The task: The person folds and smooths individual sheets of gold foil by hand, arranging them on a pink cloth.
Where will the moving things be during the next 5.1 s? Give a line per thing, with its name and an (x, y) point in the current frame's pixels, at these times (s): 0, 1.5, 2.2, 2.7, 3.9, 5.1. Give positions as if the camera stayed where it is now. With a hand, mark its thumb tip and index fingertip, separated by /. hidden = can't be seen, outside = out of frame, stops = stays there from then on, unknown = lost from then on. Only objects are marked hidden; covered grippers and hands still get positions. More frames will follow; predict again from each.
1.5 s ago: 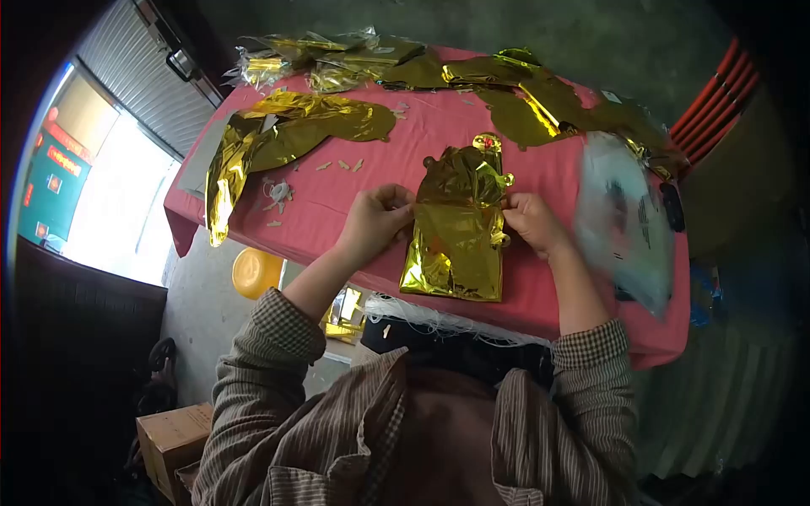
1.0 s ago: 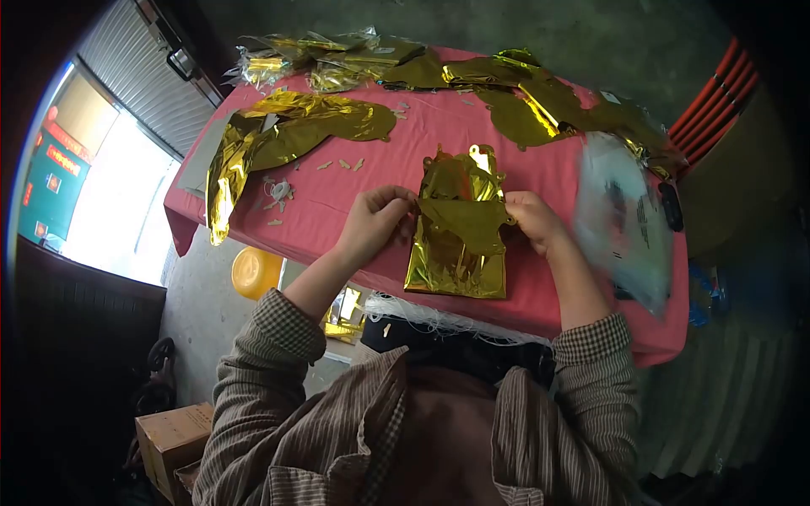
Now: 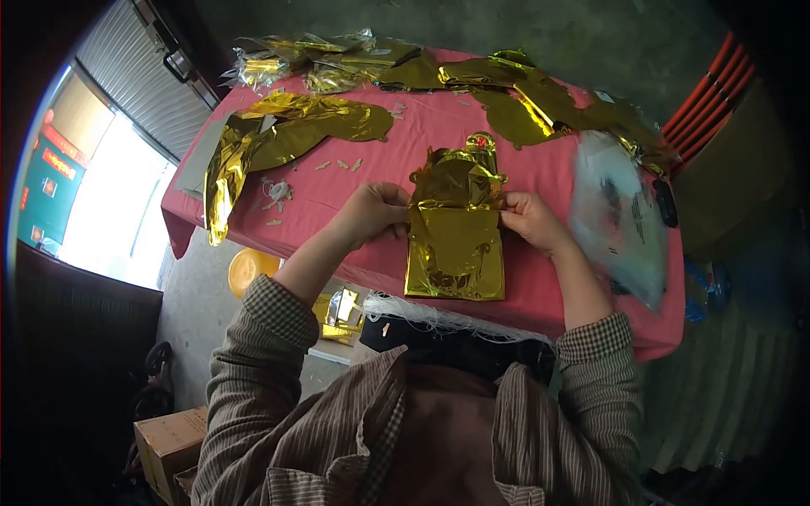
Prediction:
folded gold foil sheet: (456, 226) (450, 228) (453, 225) (454, 256) (457, 255) (441, 254)
left hand: (412, 212)/(412, 211) (407, 216)/(398, 214) (410, 208)/(403, 211) (413, 224)/(409, 219) (427, 286)/(448, 258) (396, 215)/(407, 208)
right hand: (494, 214)/(478, 208) (484, 224)/(482, 218) (483, 219)/(484, 218) (494, 229)/(492, 219) (512, 236)/(499, 215) unknown

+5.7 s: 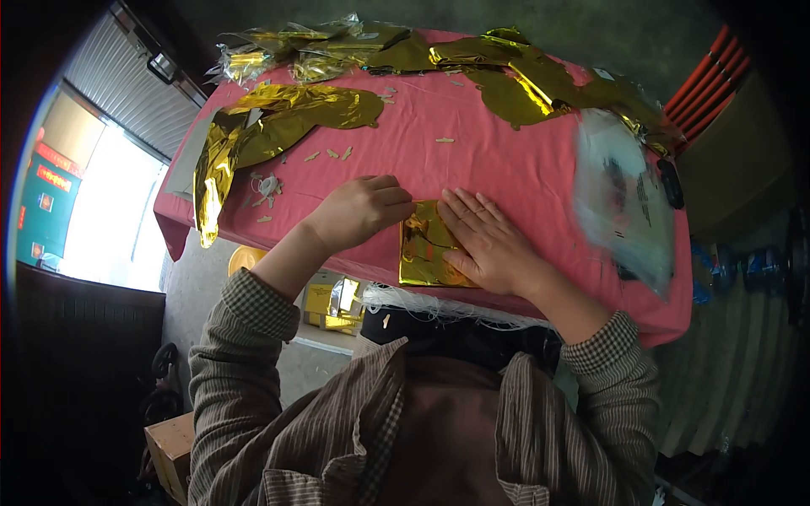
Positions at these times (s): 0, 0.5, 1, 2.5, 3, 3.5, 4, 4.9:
folded gold foil sheet: (438, 243) (438, 242) (436, 241) (438, 241) (437, 241) (437, 239) (446, 217) (451, 214)
left hand: (395, 219)/(406, 209) (402, 219)/(405, 210) (393, 222)/(402, 216) (398, 230)/(411, 219) (400, 248)/(414, 227) (401, 276)/(398, 246) (398, 243)/(403, 226) (419, 258)/(420, 228)

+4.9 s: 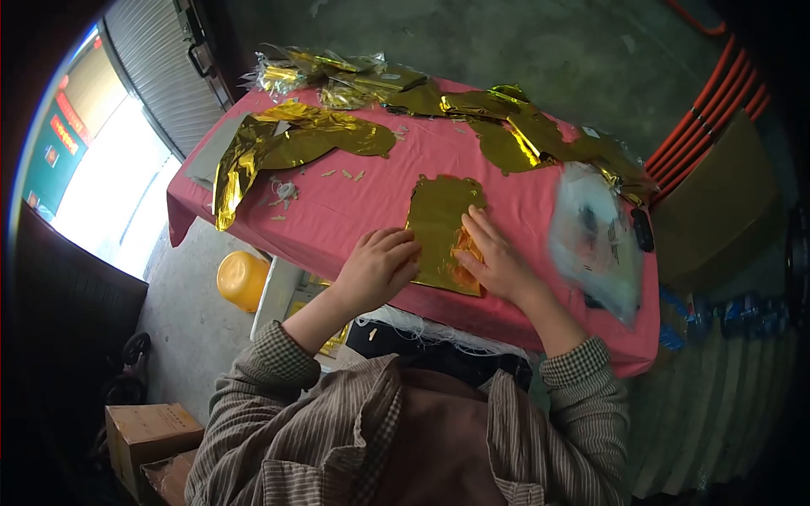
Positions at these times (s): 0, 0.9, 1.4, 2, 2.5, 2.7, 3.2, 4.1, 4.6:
left hand: (414, 267)/(417, 243) (403, 227)/(413, 214) (412, 212)/(410, 186) (415, 203)/(413, 185) stops

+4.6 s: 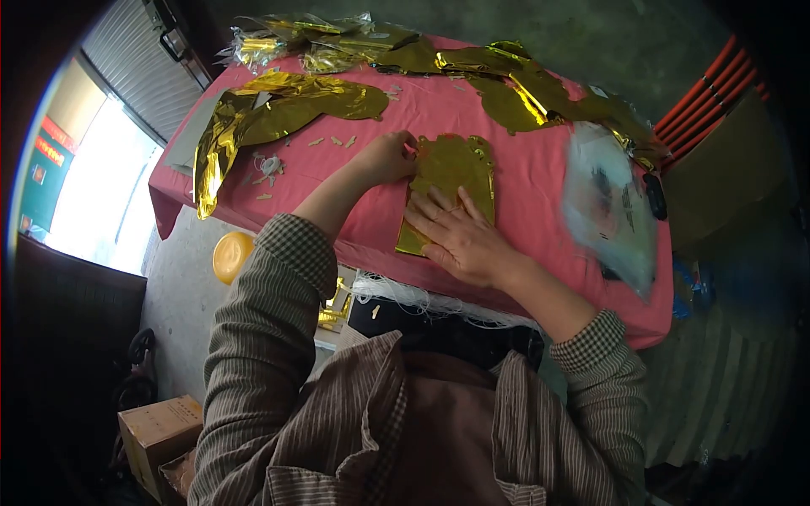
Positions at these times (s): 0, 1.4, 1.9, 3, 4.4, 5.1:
folded gold foil sheet: (451, 190) (451, 193) (442, 199) (446, 200) (447, 204) (448, 214)
left hand: (414, 168)/(413, 146) (411, 171)/(414, 147) (411, 171)/(415, 148) (412, 172)/(413, 150) (414, 174)/(397, 175) (415, 187)/(399, 187)
right hand: (424, 250)/(408, 211) (420, 294)/(394, 247) (447, 221)/(446, 183) (479, 180)/(483, 179) (494, 196)/(488, 195) (483, 204)/(483, 199)

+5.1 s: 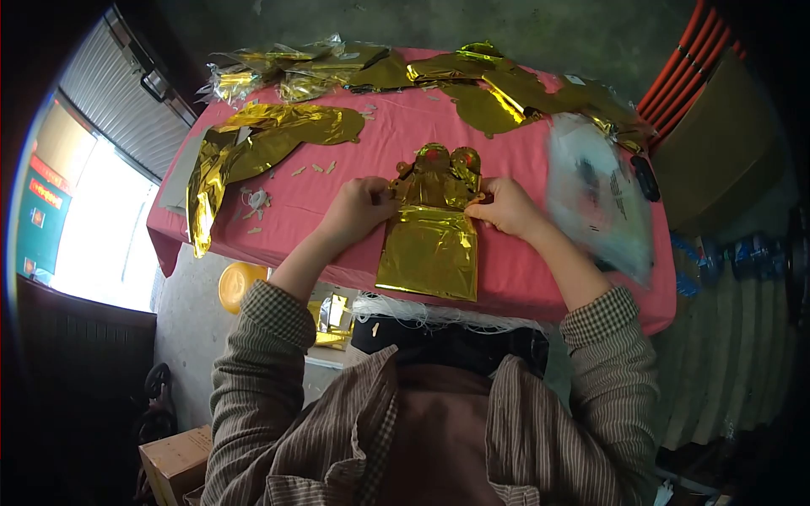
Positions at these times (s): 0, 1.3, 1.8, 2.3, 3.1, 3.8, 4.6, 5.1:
folded gold foil sheet: (432, 228) (431, 256) (431, 255) (433, 248) stops
left hand: (395, 206)/(380, 207) (407, 282)/(419, 240) unknown
right hand: (465, 213)/(465, 208) (482, 243)/(483, 240) (460, 291)/(451, 233) (462, 281)/(446, 241) (453, 250)/(458, 206) (439, 235)/(440, 199) unknown

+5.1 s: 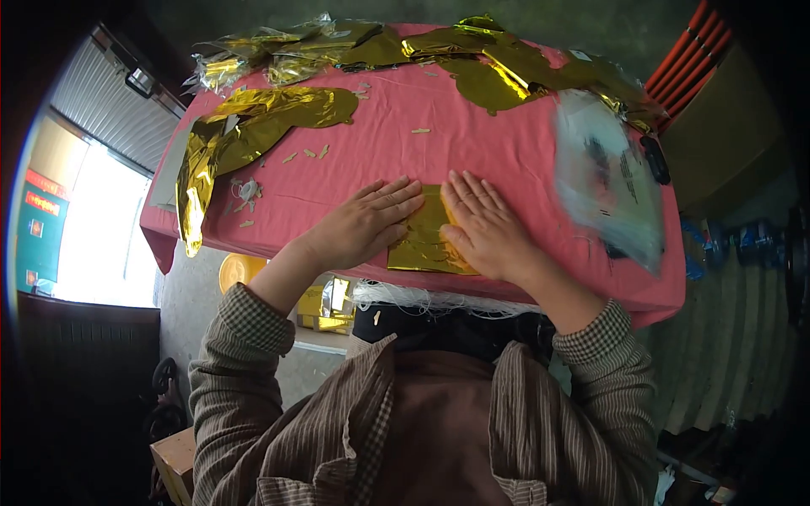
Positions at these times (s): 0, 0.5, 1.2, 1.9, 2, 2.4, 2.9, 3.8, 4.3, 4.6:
folded gold foil sheet: (432, 229) (445, 235) (432, 156) (446, 178) (445, 182) stops
long crumpled gold foil sheet: (244, 129) (244, 129) (244, 129) (244, 129) (244, 129) (244, 129) (239, 132) (243, 36) (251, 72) (252, 80)
gray cardboard sheet: (167, 176) (167, 176) (167, 176) (167, 176) (167, 176) (167, 176) (167, 176) (167, 176) (167, 176) (172, 160)
left hand: (402, 230)/(421, 195) (401, 275)/(424, 209) (410, 188)/(417, 189) (372, 178)/(389, 181) (370, 180)/(384, 179) (377, 187)/(375, 184) (218, 201)/(207, 198) outside (218, 113)/(190, 93) (215, 147)/(211, 156)
right hand: (448, 227)/(450, 182) (483, 232)/(478, 188) (512, 192)/(485, 175) (483, 183)/(475, 185) (482, 184)/(476, 187) stops

